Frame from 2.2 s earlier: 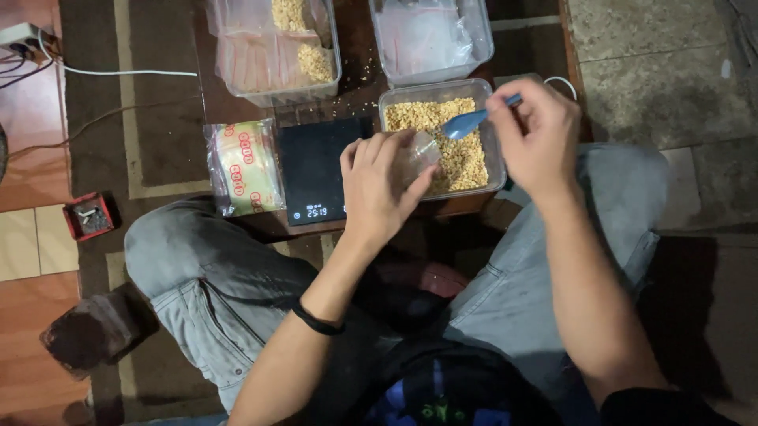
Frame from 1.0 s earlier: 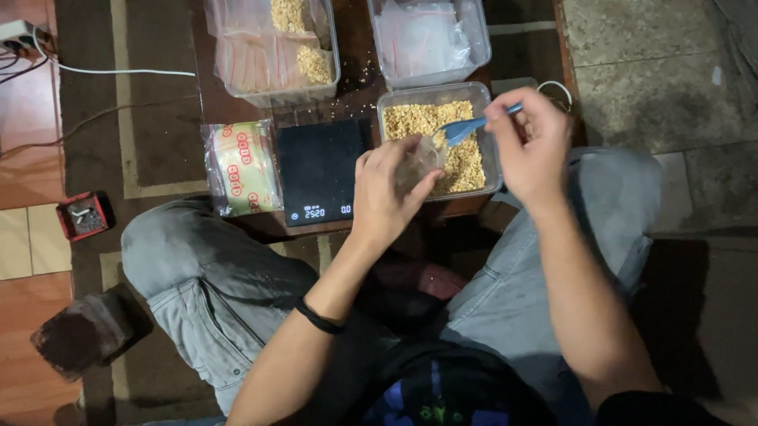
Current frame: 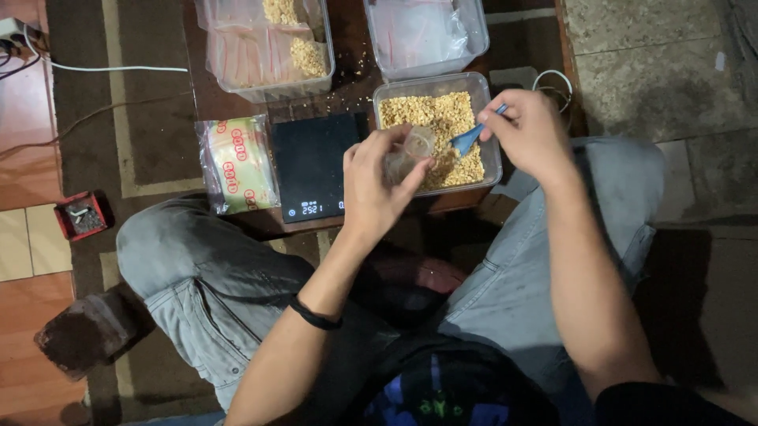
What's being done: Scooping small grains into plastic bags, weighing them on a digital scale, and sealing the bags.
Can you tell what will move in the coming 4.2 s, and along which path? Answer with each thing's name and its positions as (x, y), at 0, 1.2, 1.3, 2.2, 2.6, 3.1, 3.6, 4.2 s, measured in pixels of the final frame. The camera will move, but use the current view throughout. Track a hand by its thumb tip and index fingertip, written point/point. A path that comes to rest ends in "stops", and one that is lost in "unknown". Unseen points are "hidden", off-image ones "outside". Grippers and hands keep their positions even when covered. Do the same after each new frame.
blue plastic spoon: (475, 133) (452, 134) (451, 137) (454, 114) (463, 141) (479, 123) (451, 124) (456, 130)
right hand: (488, 118)/(482, 122) (468, 122)/(460, 126) (466, 126)/(457, 131) (476, 106)/(474, 102) (475, 129)/(474, 130) (497, 112)/(496, 114) (471, 114)/(470, 107) (474, 120)/(471, 122)

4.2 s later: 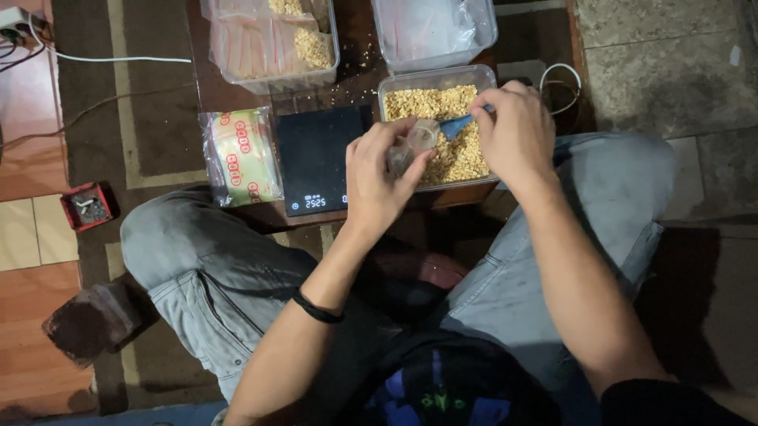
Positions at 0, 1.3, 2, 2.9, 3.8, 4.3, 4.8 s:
blue plastic spoon: (462, 122) (474, 102) (476, 95) (472, 117) (474, 107) (481, 125) (476, 128)
right hand: (481, 112)/(477, 114) (488, 98)/(487, 97) (499, 92)/(490, 88) (485, 105)/(479, 110) (493, 98)/(484, 98) (497, 114)/(493, 116) (491, 118)/(487, 121)

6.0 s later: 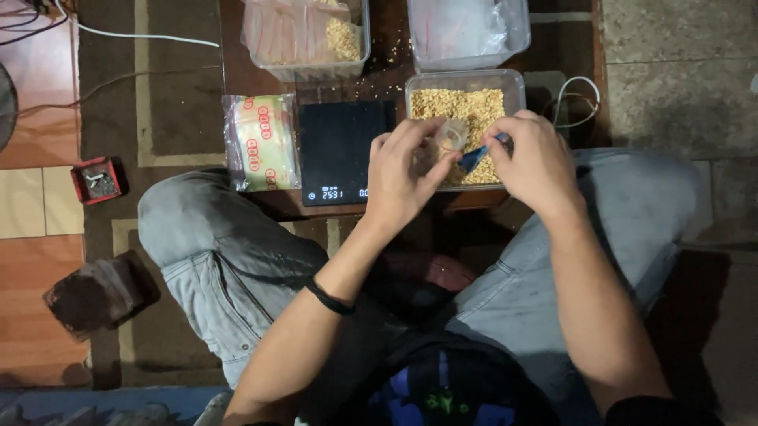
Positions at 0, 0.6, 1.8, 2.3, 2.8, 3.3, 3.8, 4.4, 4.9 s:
blue plastic spoon: (478, 154) (510, 112) (505, 132) (481, 116) (481, 136) (513, 113) (504, 106) (481, 130) (489, 117)
right hand: (492, 143)/(492, 144) (538, 106)/(529, 105) (525, 124)/(519, 125) (512, 107)/(499, 104) (497, 130)/(493, 132) (537, 106)/(527, 108) (529, 104)/(522, 100) (499, 125)/(495, 127) (511, 109)/(503, 104)

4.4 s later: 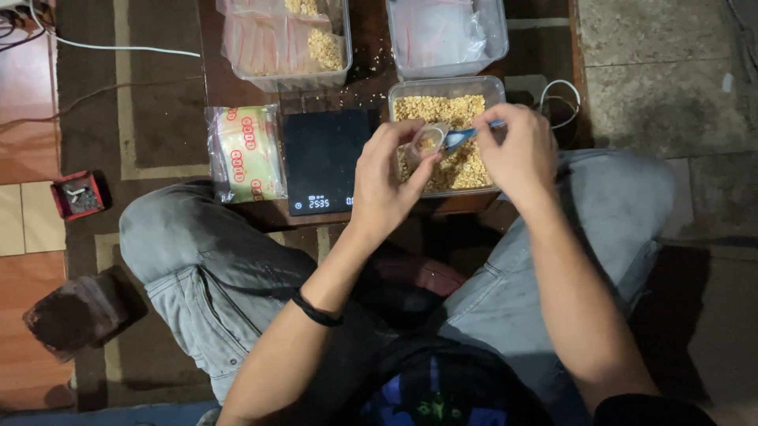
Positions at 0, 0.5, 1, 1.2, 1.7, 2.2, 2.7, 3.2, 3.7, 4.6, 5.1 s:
blue plastic spoon: (467, 134) (472, 121) (473, 127) (457, 141) (495, 115) (476, 110) (458, 152) (494, 117) (493, 107) (489, 136) (473, 115)
right hand: (484, 128)/(480, 130) (493, 113)/(485, 108) (490, 124)/(487, 122) (471, 134)/(467, 135) (519, 111)/(510, 113) (508, 104)/(498, 100) (471, 145)/(468, 145) (514, 112)/(507, 114) (517, 105)/(509, 103) (507, 128)/(502, 128) (497, 106)/(489, 104)

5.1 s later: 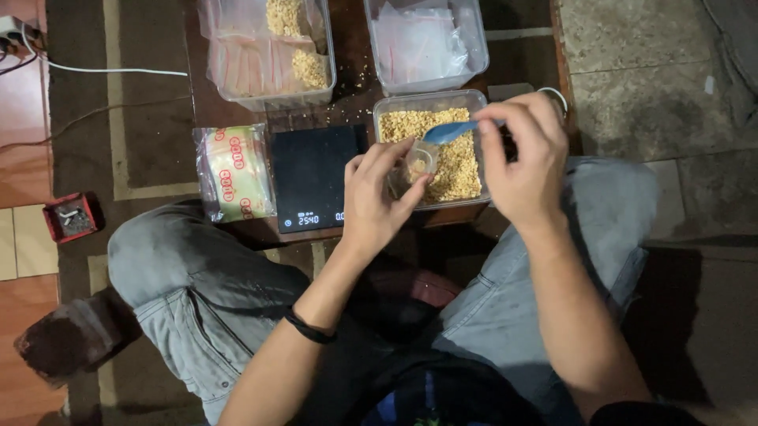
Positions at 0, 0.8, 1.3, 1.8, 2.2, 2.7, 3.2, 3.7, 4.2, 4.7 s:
blue plastic spoon: (461, 128) (458, 137) (457, 137) (464, 123) (447, 132) (459, 128) (475, 142) (466, 141) (453, 138) (455, 156)
right hand: (483, 119)/(475, 117) (475, 131)/(473, 134) (482, 129)/(474, 126) (478, 123)/(477, 123) (459, 126)/(456, 129) (481, 121)/(474, 117) (492, 136)/(487, 139) (484, 135)/(474, 136) (478, 129)/(470, 125) (468, 150)/(463, 155)

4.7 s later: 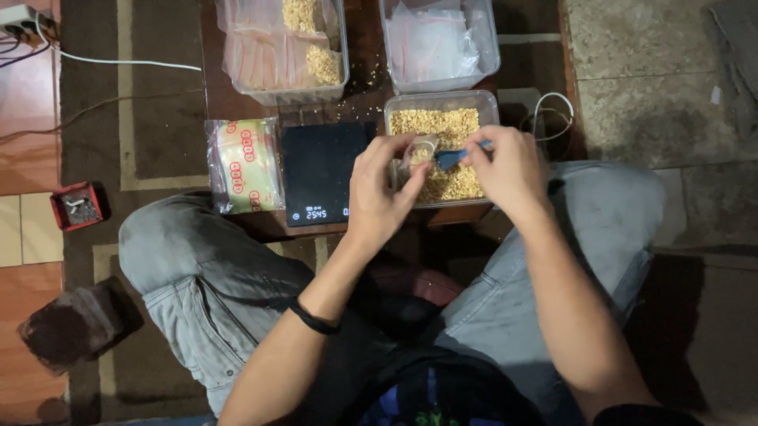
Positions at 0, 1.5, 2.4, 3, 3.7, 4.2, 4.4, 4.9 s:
blue plastic spoon: (458, 155) (458, 169) (458, 137) (471, 151) hidden hidden hidden hidden
small clear zip bag: (417, 156) (419, 162) (419, 162) (411, 159) (435, 151) (440, 151) stops
left hand: (429, 167)/(417, 136) (436, 174)/(419, 137) (434, 176)/(417, 131) (432, 168)/(401, 125) (443, 176)/(426, 161) (447, 185)/(426, 169) (446, 184)/(425, 173) (438, 171)/(429, 164)
right hand: (472, 149)/(466, 154) (470, 158)/(465, 164) (484, 130)/(473, 126) (484, 150)/(486, 138) (440, 158)/(448, 132) (434, 164)/(441, 147) stops

